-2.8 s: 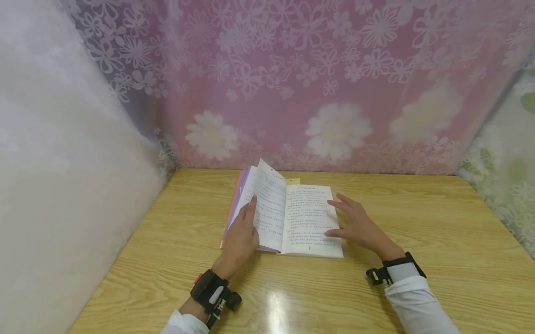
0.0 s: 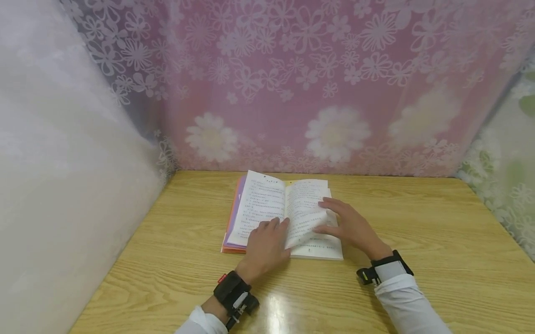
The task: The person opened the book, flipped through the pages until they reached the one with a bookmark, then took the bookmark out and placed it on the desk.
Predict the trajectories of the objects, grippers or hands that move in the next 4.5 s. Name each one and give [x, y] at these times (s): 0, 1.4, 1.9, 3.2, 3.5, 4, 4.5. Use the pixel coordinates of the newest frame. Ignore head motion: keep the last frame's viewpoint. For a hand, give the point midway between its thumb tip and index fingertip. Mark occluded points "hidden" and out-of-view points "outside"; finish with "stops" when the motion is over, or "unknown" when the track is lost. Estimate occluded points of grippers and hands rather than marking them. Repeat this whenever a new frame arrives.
left hand: [293, 233] [254, 215] [257, 220] [285, 239] [293, 238] [289, 232] [270, 218]
right hand: [321, 217] [331, 215] [331, 228] [325, 222] [322, 218] [322, 218] [327, 218]

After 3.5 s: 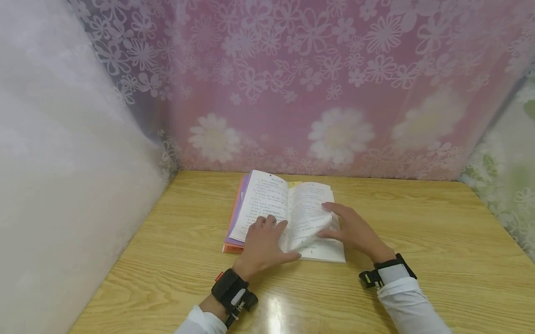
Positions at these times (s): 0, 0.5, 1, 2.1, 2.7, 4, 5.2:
left hand: [296, 239] [291, 234] [273, 219] [264, 230] [275, 235] [275, 224] [255, 225]
right hand: [324, 220] [325, 219] [330, 220] [331, 235] [327, 228] [326, 219] [332, 233]

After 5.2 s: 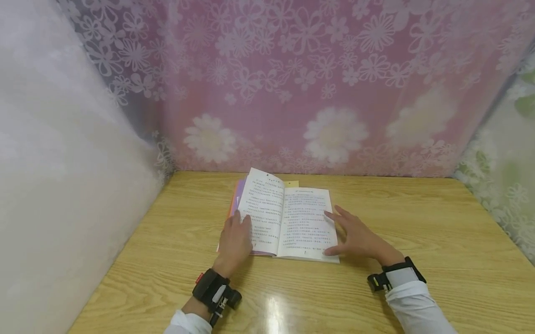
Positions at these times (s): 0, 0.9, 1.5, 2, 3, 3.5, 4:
left hand: [251, 225] [265, 231] [285, 244] [285, 238] [248, 221] [251, 223] [257, 229]
right hand: [328, 231] [326, 233] [321, 224] [317, 218] [329, 219] [330, 230] [328, 234]

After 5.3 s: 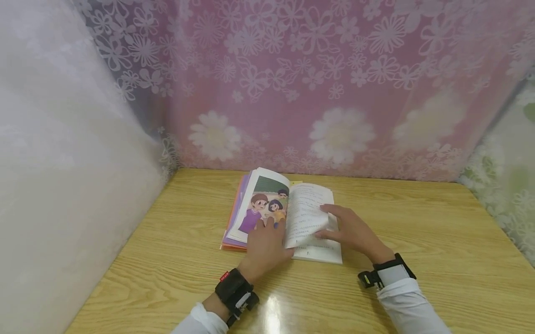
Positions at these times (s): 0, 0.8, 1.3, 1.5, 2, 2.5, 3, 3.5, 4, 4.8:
left hand: [292, 235] [268, 217] [251, 217] [254, 220] [267, 224] [272, 232] [288, 243] [290, 237] [286, 223] [257, 212]
right hand: [322, 221] [328, 218] [332, 222] [332, 224] [331, 232] [328, 233] [326, 226] [324, 218] [328, 214] [335, 220]

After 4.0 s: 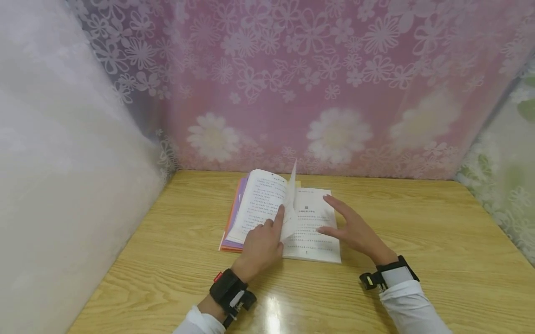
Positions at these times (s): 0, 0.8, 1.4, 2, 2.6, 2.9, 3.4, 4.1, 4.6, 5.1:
left hand: [284, 223] [255, 212] [252, 224] [256, 230] [275, 236] [291, 241] [287, 237] [272, 220] [253, 215] [261, 222]
right hand: [325, 213] [333, 219] [331, 231] [330, 235] [328, 230] [326, 222] [321, 214] unknown

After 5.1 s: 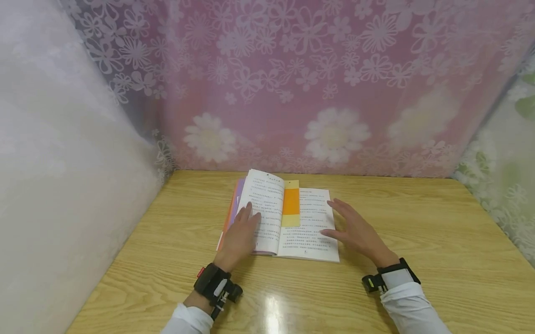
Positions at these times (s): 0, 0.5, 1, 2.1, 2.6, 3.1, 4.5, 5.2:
yellow and orange bookmark: [291, 203] [291, 203] [291, 203] [292, 201] [323, 194] [361, 203] [361, 212] [361, 213]
left hand: [258, 222] [259, 227] [261, 229] [261, 230] [262, 230] [261, 233] [256, 229] [257, 205]
right hand: [329, 217] [321, 212] [306, 200] [302, 202] [335, 197] [372, 206] [362, 211] [358, 211]

